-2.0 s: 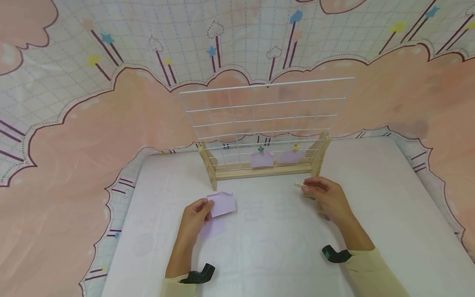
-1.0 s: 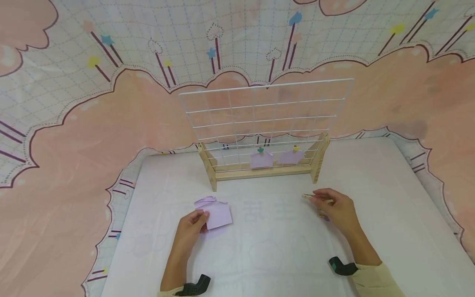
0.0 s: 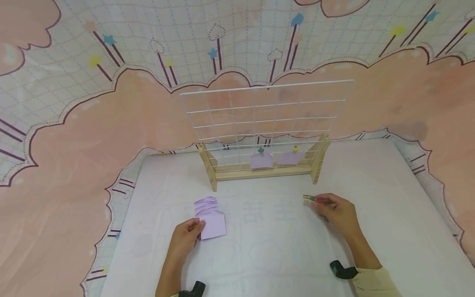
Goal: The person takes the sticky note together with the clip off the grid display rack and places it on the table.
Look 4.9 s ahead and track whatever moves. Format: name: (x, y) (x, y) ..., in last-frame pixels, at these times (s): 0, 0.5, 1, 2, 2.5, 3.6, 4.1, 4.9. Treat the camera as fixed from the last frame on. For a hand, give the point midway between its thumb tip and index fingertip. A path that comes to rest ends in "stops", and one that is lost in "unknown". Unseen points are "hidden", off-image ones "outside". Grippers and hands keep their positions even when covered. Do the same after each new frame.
left hand: (200, 221) (199, 223) (200, 226) (199, 230) (199, 229) (197, 225) (212, 192) (244, 161)
right hand: (310, 201) (311, 203) (312, 203) (309, 202) (309, 202) (310, 198) (298, 176) (253, 152)

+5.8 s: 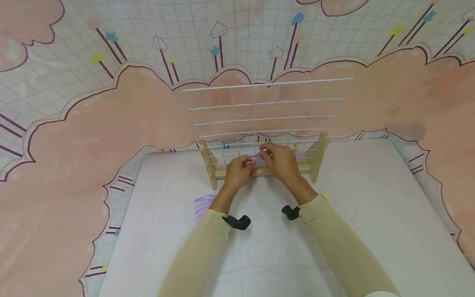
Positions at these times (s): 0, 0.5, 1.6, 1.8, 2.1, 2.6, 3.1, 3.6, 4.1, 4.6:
purple sticky note: (259, 161) (259, 163) (255, 167) (254, 167) (252, 167) (246, 171) (238, 176) (227, 186) (218, 196) (215, 209)
wooden clip with teal ornament: (261, 149) (261, 151) (263, 156) (265, 156) (268, 160) (272, 168) (279, 174) (290, 184) (299, 192) (307, 195)
left hand: (250, 162) (248, 165) (243, 171) (242, 170) (239, 171) (234, 176) (225, 182) (214, 192) (205, 202) (202, 212)
right hand: (255, 151) (255, 150) (258, 153) (260, 154) (264, 157) (268, 164) (275, 172) (286, 182) (295, 191) (304, 196)

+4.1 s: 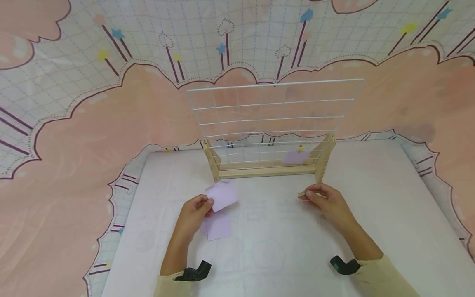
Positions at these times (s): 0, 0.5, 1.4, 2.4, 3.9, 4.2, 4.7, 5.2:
purple sticky note: (222, 196) (220, 209) (217, 225) (221, 232) (223, 233) (223, 233) (224, 232) (220, 230)
wooden clip with teal ornament: (304, 193) (312, 196) (317, 206) stops
left hand: (208, 202) (205, 212) (201, 225) (205, 232) stops
right hand: (301, 192) (309, 197) (319, 205) (318, 214) (314, 212) (315, 211) (316, 210) (320, 208)

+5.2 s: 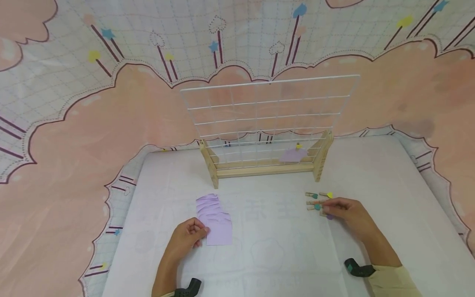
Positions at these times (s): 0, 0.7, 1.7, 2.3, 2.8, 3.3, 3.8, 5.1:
purple sticky note: (293, 155) (293, 155) (293, 155) (293, 156) (294, 158) (287, 162) (273, 165) (243, 173)
wooden clip with yellow ornament: (298, 146) (298, 146) (299, 146) (300, 146) (299, 148) (304, 147) (306, 156) (314, 180)
left hand: (202, 230) (224, 195) (277, 157) (281, 157) (281, 158) (272, 163) (257, 166) (229, 178)
right hand: (319, 206) (303, 175) (290, 145) (291, 145) (291, 146) (296, 146) (299, 156) (309, 183)

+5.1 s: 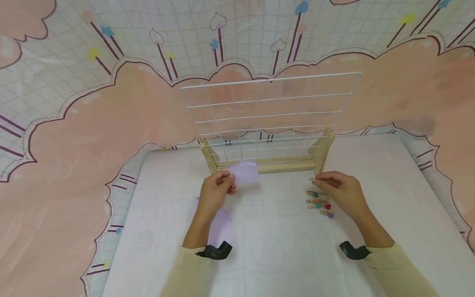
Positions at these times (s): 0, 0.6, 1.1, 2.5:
purple sticky note: (243, 172) (232, 190) (223, 210) (219, 230)
wooden clip with yellow ornament: (315, 179) (317, 194) (317, 209) (317, 214)
left hand: (230, 177) (217, 194) (209, 212) (205, 230)
right hand: (310, 181) (315, 194) (315, 208) (314, 215)

